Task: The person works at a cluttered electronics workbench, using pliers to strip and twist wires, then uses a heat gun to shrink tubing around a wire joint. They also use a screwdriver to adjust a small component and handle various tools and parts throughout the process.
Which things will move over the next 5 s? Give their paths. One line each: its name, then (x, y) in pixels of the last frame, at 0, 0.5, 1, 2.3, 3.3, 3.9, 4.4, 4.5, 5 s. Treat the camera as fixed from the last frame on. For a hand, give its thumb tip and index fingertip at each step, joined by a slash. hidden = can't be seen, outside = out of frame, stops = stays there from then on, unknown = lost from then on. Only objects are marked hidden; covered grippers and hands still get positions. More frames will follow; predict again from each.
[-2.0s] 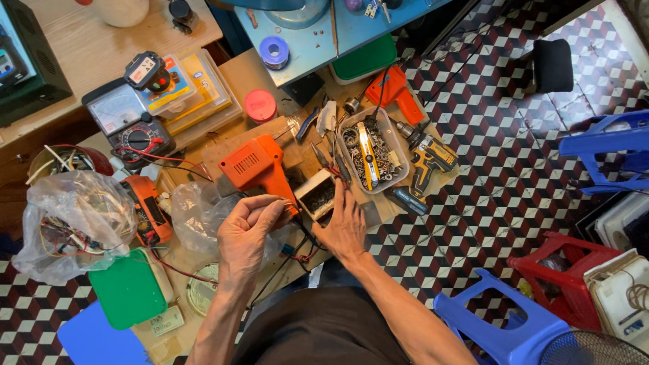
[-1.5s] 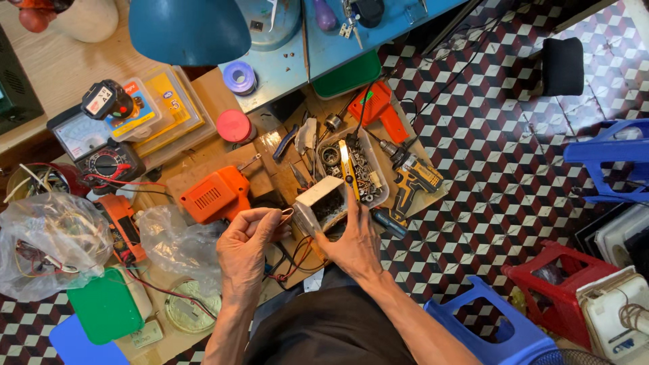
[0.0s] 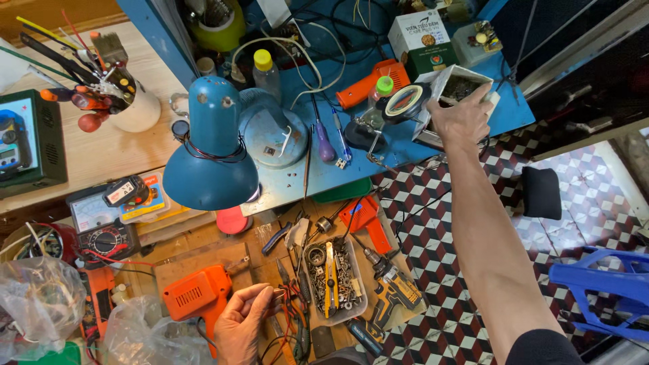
small open cardboard box: (453, 103) (395, 153) stops
bent copper wire tip: (279, 293) (277, 313) (260, 349) (259, 361) (263, 349) (232, 322) (233, 298) (233, 292) (236, 291)
small metal screw: hidden hidden hidden hidden (333, 280) (239, 304) (234, 295) stops
left hand: (265, 292)/(267, 285) (263, 309)/(267, 299) (244, 348)/(253, 336) (243, 358)/(254, 346) (248, 348)/(257, 336) (219, 327)/(228, 314) (225, 299)/(228, 289) (226, 297)/(228, 287) (223, 292)/(235, 286)
right hand: (426, 102)/(494, 81) (353, 268)/(353, 263) (341, 262)/(344, 261) (347, 268)/(346, 264) (340, 274)/(336, 277) (243, 302)/(244, 299) (237, 296)/(236, 298) stops

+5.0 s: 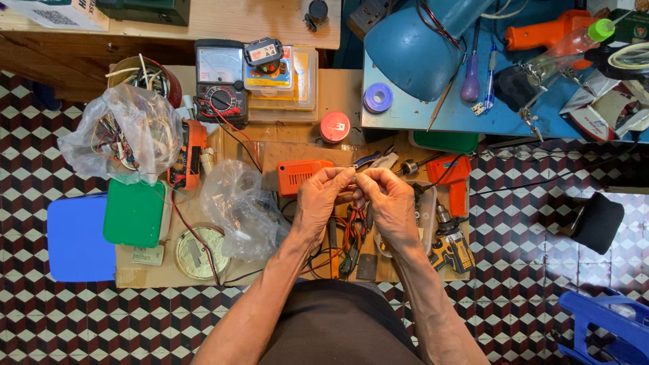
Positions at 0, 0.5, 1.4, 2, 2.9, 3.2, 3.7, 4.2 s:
bent copper wire tip: (355, 177) (349, 172) (354, 176) (346, 178) (358, 188) (364, 168) (364, 157) (366, 155)
small metal screw: (352, 175) (350, 172) (350, 175) (350, 177) (359, 185) (366, 168) (365, 156) (366, 156)
left hand: (347, 172)/(353, 173) (337, 170)/(347, 171) (346, 179)/(349, 175) (328, 178)/(332, 174) (349, 189)/(351, 187) (359, 168)/(356, 167) (360, 156)/(356, 154) (364, 156)/(361, 152)
right hand: (361, 177)/(356, 179) (355, 173)/(351, 177) (359, 176)/(350, 176) (356, 183)/(354, 173) (367, 193)/(365, 184) (372, 169)/(369, 163) (370, 158)/(368, 153) (371, 158)/(370, 154)

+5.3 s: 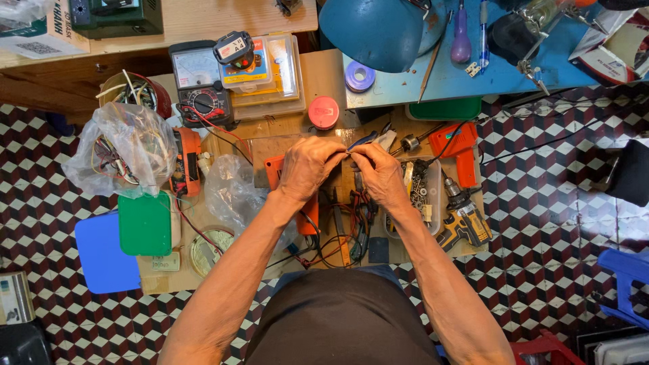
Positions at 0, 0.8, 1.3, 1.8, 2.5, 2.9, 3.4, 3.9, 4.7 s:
left hand: (344, 157)/(341, 149) (342, 157)/(339, 149) (343, 157)/(341, 149) (341, 155)/(339, 149) (340, 155)/(334, 153) (341, 159)/(334, 153) (336, 149)/(327, 145) (338, 159)/(330, 152) (340, 151)/(333, 147)
right hand: (355, 154)/(352, 151) (358, 153)/(355, 146) (359, 150)/(357, 144) (354, 148)/(348, 148) (345, 257)/(347, 254) (380, 265)/(383, 264) (329, 260)/(332, 263) (296, 247)/(301, 216) (406, 136)/(404, 128)

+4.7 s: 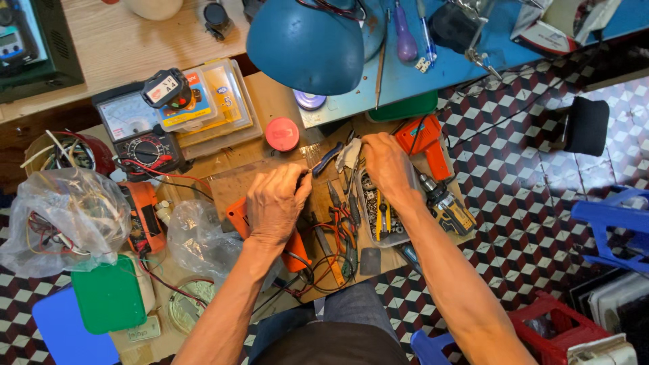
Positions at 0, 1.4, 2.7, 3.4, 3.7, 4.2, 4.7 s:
purple-handled screwdriver: (405, 38) (476, 98) (360, 174) (338, 175) (332, 179) (305, 181) (308, 181)
right hand: (371, 147)/(367, 139) (471, 96)/(482, 85) (349, 168)/(360, 159) (325, 171)/(336, 163) (321, 177)/(326, 167) (296, 182)/(310, 170) (293, 190)/(311, 173)

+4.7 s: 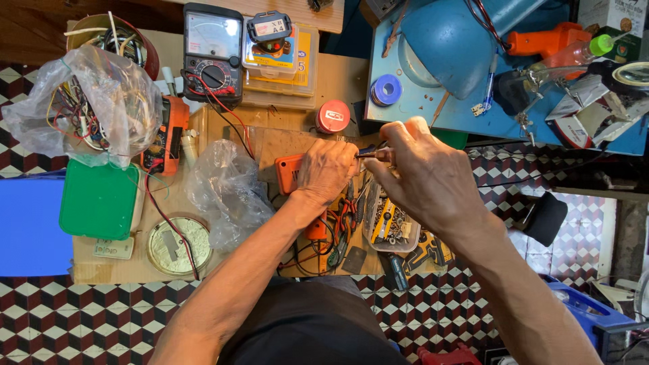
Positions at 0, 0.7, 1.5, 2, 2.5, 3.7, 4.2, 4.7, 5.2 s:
orange soldering gun: (292, 173) (292, 173) (292, 173) (292, 173) (292, 173) (323, 194) (350, 223) (338, 252) (329, 273)
purple-handled screwdriver: (385, 155) (396, 149) (399, 144) (399, 148) (398, 148) (394, 184) (380, 217) (356, 244) (362, 233)
bent copper wire tip: hidden hidden hidden hidden hidden (342, 140) (362, 191) (335, 226) (341, 225)
left hand: (353, 162)/(350, 158) (353, 159)/(349, 155) (349, 155)/(348, 152) (352, 155)/(348, 152) (352, 154)/(349, 148) (335, 148)/(328, 151) (360, 201)/(354, 198) (332, 233)/(325, 238) (341, 234)/(335, 235)
right hand: (369, 158)/(393, 149) (378, 154)/(400, 136) (380, 145)/(407, 146) (386, 150)/(412, 150) (377, 156)/(403, 143) (390, 191)/(401, 174) (381, 234)/(378, 205) (360, 252)/(349, 233) (365, 243)/(354, 227)

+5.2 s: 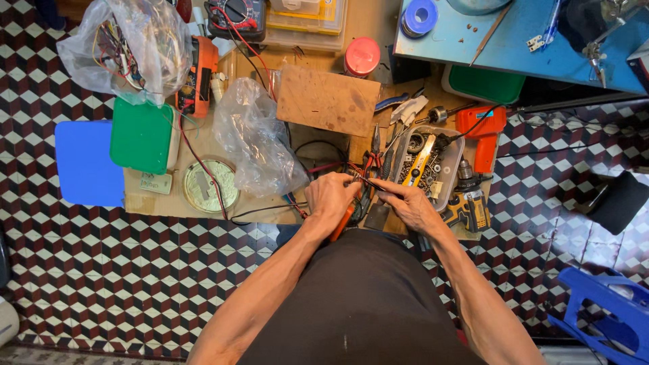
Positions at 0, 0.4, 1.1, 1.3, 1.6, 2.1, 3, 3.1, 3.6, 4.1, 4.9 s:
orange soldering gun: (342, 221) (348, 226) stops
purple-handled screwdriver: (380, 187) (385, 188) (385, 184) (382, 183) (380, 182) (441, 204) (442, 204) (442, 201) (444, 195) (441, 202) (438, 213)
left hand: (358, 184)/(352, 187) (359, 186)/(363, 182) (352, 172)/(358, 175) (352, 173)/(358, 175) (354, 173)/(358, 175) (358, 174)/(361, 171) (358, 170)/(361, 172) (357, 170)/(361, 172) (355, 170)/(359, 173) (356, 170)/(360, 174) (355, 167)/(355, 170)
right hand: (382, 196)/(373, 181) (391, 196)/(379, 182) (387, 191)/(376, 181) (388, 188)/(376, 179) (386, 188)/(375, 179) (371, 181)/(365, 176) (368, 181)/(364, 178) (368, 180)/(364, 177) (372, 182)/(367, 176) (378, 179)/(374, 175) (369, 182)/(366, 180)

